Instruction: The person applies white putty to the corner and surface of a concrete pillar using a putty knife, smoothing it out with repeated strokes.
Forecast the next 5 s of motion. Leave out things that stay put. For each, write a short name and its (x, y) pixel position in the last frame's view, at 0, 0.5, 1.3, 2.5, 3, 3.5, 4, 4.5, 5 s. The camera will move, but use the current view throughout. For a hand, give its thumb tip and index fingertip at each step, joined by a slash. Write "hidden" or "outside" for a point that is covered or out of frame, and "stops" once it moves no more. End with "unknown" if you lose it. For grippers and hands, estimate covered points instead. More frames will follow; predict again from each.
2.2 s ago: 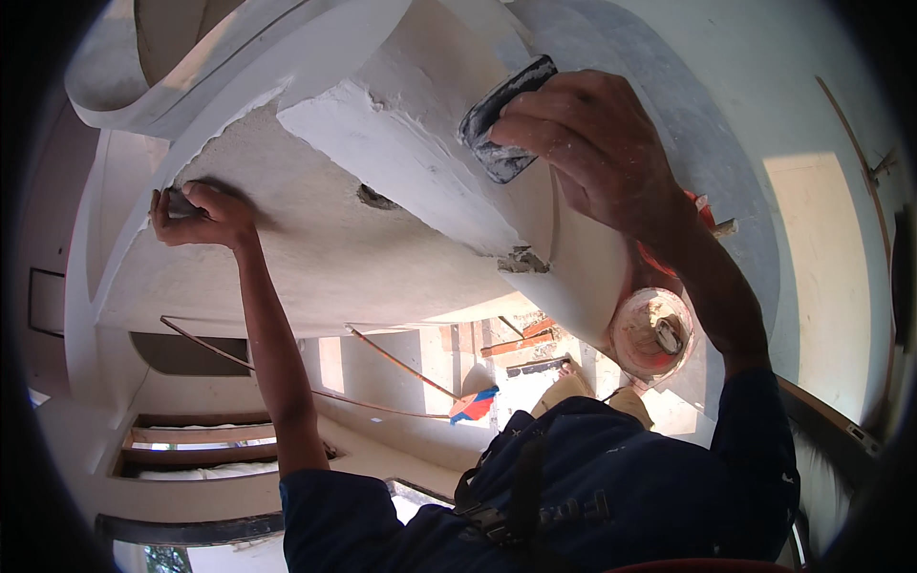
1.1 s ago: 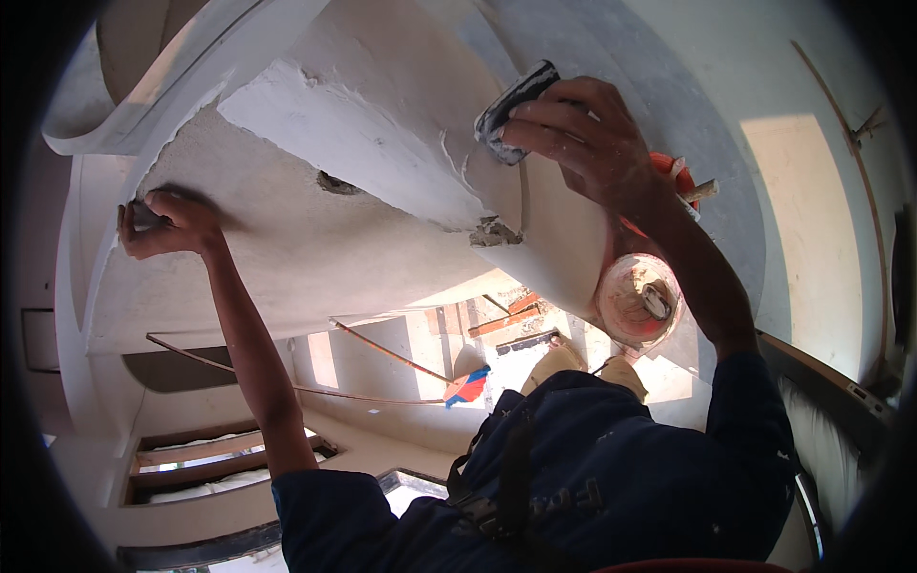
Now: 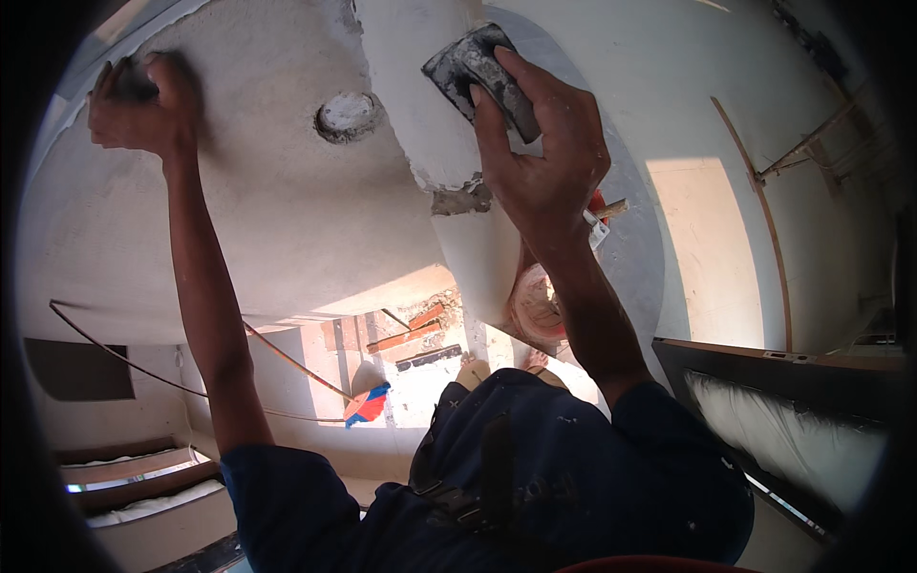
small black plastering float: (480, 80) (385, 98) (357, 42) outside (525, 47) (493, 112) (448, 34) (475, 93) (489, 169)
small dark gray putty scraper: (132, 80) (143, 72) (147, 71) hidden hidden (155, 82) (131, 93) stops
right hand: (473, 108)/(488, 66) (387, 115)/(404, 79) (400, 24)/outside outside (545, 66)/(527, 51) (505, 142)/(475, 130) (479, 68)/(457, 45) (489, 125)/(472, 112) (499, 198)/(481, 192)

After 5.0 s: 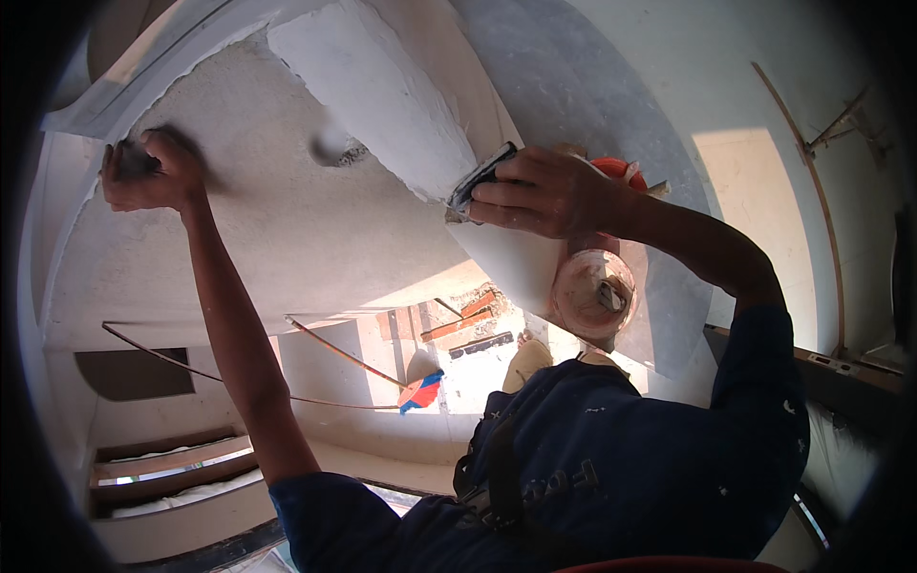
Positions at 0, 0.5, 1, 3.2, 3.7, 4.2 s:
small black plastering float: (480, 179) (509, 124) (491, 110) (441, 199) (345, 93) (376, 90)
right hand: (496, 206)/(470, 205) (505, 142)/(510, 106) (489, 130)/(502, 97) (469, 214)/(432, 210) (395, 107)/(326, 123) (399, 105)/(360, 79)

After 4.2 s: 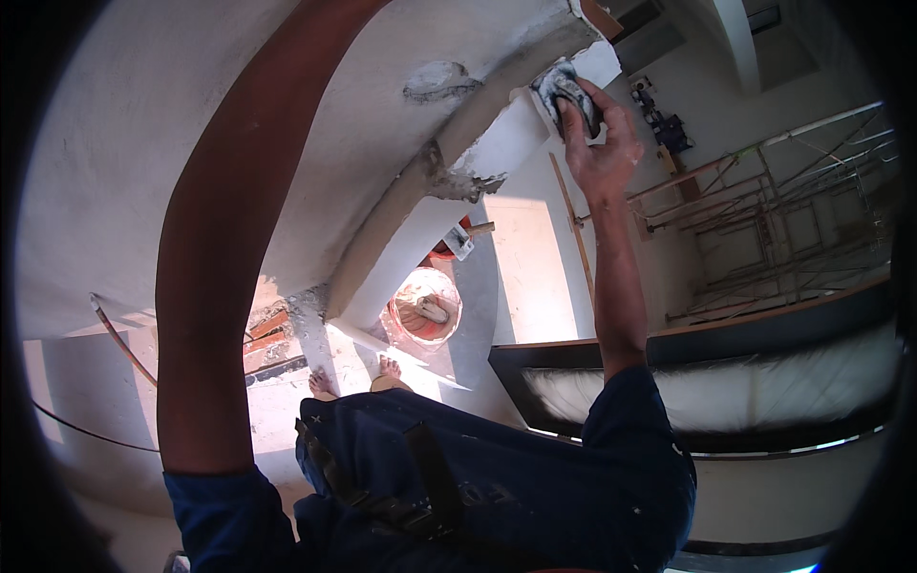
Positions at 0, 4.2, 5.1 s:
small black plastering float: (566, 97) (510, 161) (506, 160)
right hand: (560, 112)/(577, 90) (501, 180)/(508, 168) (507, 168)/(509, 155)

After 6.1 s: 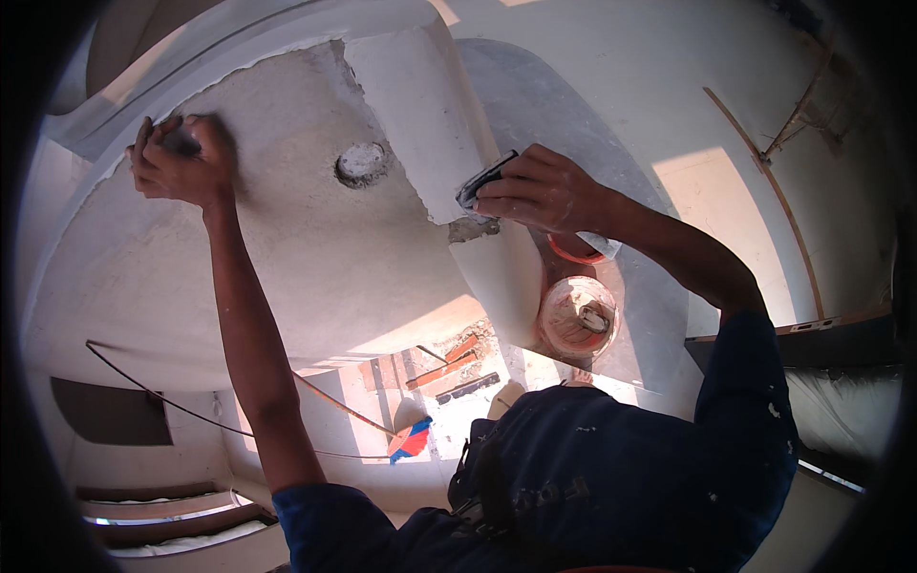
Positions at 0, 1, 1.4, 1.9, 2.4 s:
small black plastering float: (486, 180) (463, 56) (473, 80) (462, 66) (450, 60)
small dark gray putty scraper: (179, 142) (171, 150) (166, 154) (155, 156) (158, 154)
left hand: (191, 119)/(172, 122) (183, 128)/(161, 134) (181, 129)/(159, 135) (175, 136)/(156, 140) (176, 135)/(158, 141)
right hand: (496, 200)/(477, 196) (464, 76)/(460, 40) (475, 84)/(475, 48) (475, 67)/(475, 40) (459, 68)/(463, 33)

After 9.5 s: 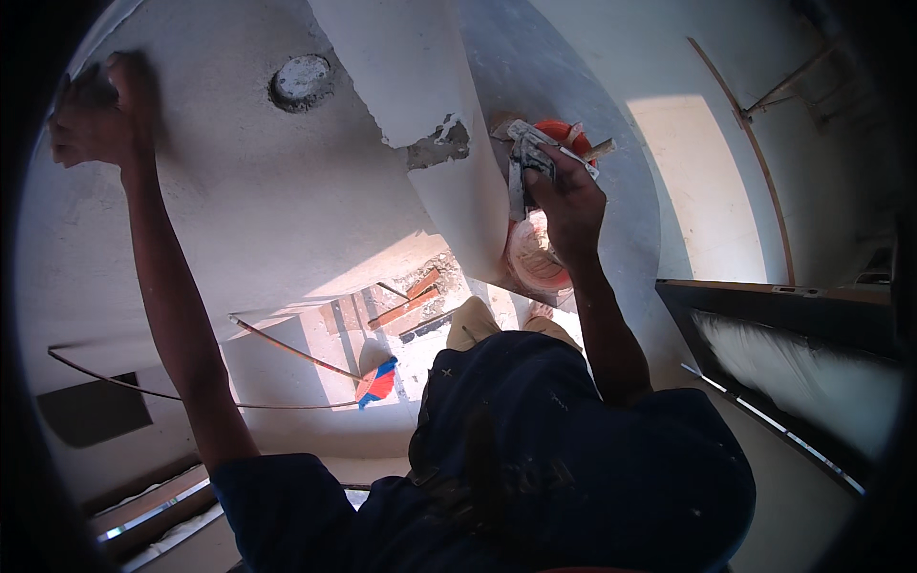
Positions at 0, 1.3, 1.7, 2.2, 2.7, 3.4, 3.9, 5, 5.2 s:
small black plastering float: (527, 172) outside (517, 93) (560, 168) (557, 187) (538, 146) hidden hidden hidden
long putty-covered steel trowel: (556, 149) (556, 149) (556, 149) (556, 149) (556, 149) (554, 112) (459, 108) (450, 120) (450, 120)
small dark gray putty scraper: hidden (82, 114) (64, 135) hidden hidden hidden hidden hidden hidden
right hand: (529, 173)/(537, 144) outside (520, 96)/(525, 75) (565, 166)/(569, 155) (555, 177)/(555, 168) (539, 143)/(536, 138) (473, 112)/(469, 106) (526, 175)/(533, 166) (529, 174)/(534, 167)

